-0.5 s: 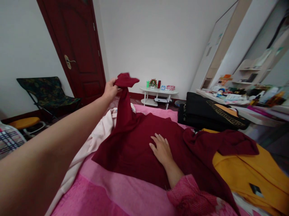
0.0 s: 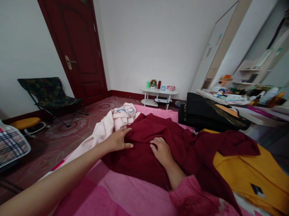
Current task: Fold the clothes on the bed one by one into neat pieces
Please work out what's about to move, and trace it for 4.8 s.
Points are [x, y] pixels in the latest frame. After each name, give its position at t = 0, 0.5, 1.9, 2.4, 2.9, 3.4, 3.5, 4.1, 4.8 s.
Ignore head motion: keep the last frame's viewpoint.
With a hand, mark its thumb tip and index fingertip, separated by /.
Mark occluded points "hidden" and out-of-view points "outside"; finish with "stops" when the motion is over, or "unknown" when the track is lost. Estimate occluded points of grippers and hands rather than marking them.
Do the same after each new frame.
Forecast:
dark red long-sleeved sweater: [151, 149] [150, 149] [158, 149] [155, 146] [152, 145] [153, 145] [153, 146] [155, 154] [157, 152]
left hand: [131, 143]/[132, 128] [117, 150]/[118, 144] [151, 147]/[156, 147] [152, 148]/[147, 134] [153, 148]/[150, 137] [153, 148]/[150, 137] [153, 148]/[150, 137] [149, 145]/[150, 140] [139, 170]/[147, 172]
right hand: [152, 144]/[149, 143] [163, 126]/[166, 121] [159, 123]/[157, 122] [153, 121]/[154, 122] [149, 119]/[146, 119] [146, 119]/[148, 115] [146, 119]/[147, 116] [158, 146]/[151, 138] [160, 147]/[157, 146]

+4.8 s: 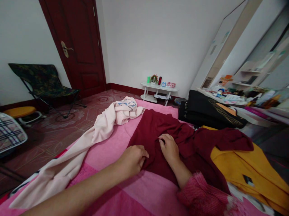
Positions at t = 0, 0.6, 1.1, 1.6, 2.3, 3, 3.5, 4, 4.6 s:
dark red long-sleeved sweater: [160, 144] [163, 144] [166, 144] [169, 146] [167, 144] [161, 142] [158, 143] [155, 141] [154, 142]
left hand: [143, 160]/[150, 162] [155, 132]/[155, 125] [155, 135]/[154, 128] [156, 135]/[158, 129] [155, 126]/[158, 126] [126, 110]/[126, 107] [122, 110]/[121, 108] [120, 110]/[119, 108] [122, 107]/[120, 108]
right hand: [162, 140]/[159, 139] [167, 141]/[163, 137] [187, 154]/[182, 145] [256, 136]/[267, 128] [198, 113]/[200, 108] [166, 125]/[164, 124] [167, 125]/[166, 120] unknown

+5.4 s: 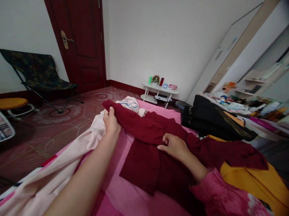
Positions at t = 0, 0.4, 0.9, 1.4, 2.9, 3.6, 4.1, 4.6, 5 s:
dark red long-sleeved sweater: [158, 153] [158, 154] [155, 155] [164, 154] [162, 153] [175, 161] [175, 161] [178, 162] [172, 163]
left hand: [112, 106]/[113, 106] [112, 105]/[113, 105] [129, 107]/[129, 103] [161, 133]/[166, 131] [154, 143]/[151, 130] [158, 147]/[162, 141] [158, 147]/[162, 141] [158, 146]/[163, 140] [159, 145]/[162, 143]
right hand: [161, 144]/[165, 142] [154, 137]/[154, 142] [148, 137]/[150, 130] [180, 138]/[182, 139] [156, 124]/[158, 117] [236, 148]/[231, 142] [247, 147]/[246, 150] [268, 105]/[259, 104] [199, 166]/[197, 154]

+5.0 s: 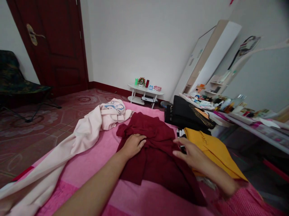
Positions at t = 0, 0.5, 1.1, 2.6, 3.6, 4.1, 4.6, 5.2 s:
dark red long-sleeved sweater: [156, 153] [156, 152] [152, 148] [149, 150] [151, 147] [147, 148] stops
left hand: [145, 141]/[147, 139] [141, 137]/[143, 130] [142, 136]/[144, 134] [140, 133]/[141, 131] [141, 134]/[145, 134] [147, 134]/[142, 138] [149, 127]/[148, 118] [148, 123]/[148, 122]
right hand: [175, 151]/[174, 143] [183, 164]/[180, 165] [169, 132]/[166, 124] [159, 140]/[159, 142] [155, 162]/[154, 167] [152, 156]/[151, 144] [153, 154]/[149, 144] [155, 152]/[151, 153]

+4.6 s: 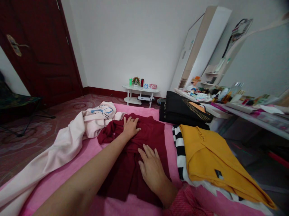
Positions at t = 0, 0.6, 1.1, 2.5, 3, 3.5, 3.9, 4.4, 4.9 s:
dark red long-sleeved sweater: [138, 150] [137, 150] [138, 150] [139, 152] [141, 152] [139, 154] [135, 152] [130, 155] [130, 153]
left hand: [141, 128]/[139, 119] [139, 125]/[138, 123] [137, 120]/[136, 119] [144, 129]/[138, 124] [142, 130]/[138, 124] [143, 136]/[141, 129] [131, 196]/[135, 161] [125, 195]/[131, 183] [107, 143]/[105, 135]
right hand: [142, 161]/[138, 149] [145, 158]/[141, 159] [145, 153]/[140, 157] [143, 159]/[139, 155] [145, 128]/[150, 124] [146, 140]/[151, 132] [145, 199]/[142, 180] [131, 183]/[131, 190] [133, 157]/[136, 144]

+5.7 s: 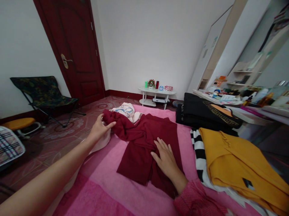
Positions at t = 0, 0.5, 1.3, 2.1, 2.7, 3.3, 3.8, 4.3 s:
dark red long-sleeved sweater: [149, 149] [149, 148] [159, 152] [160, 153] [160, 153] [157, 155] [157, 151] [158, 154]

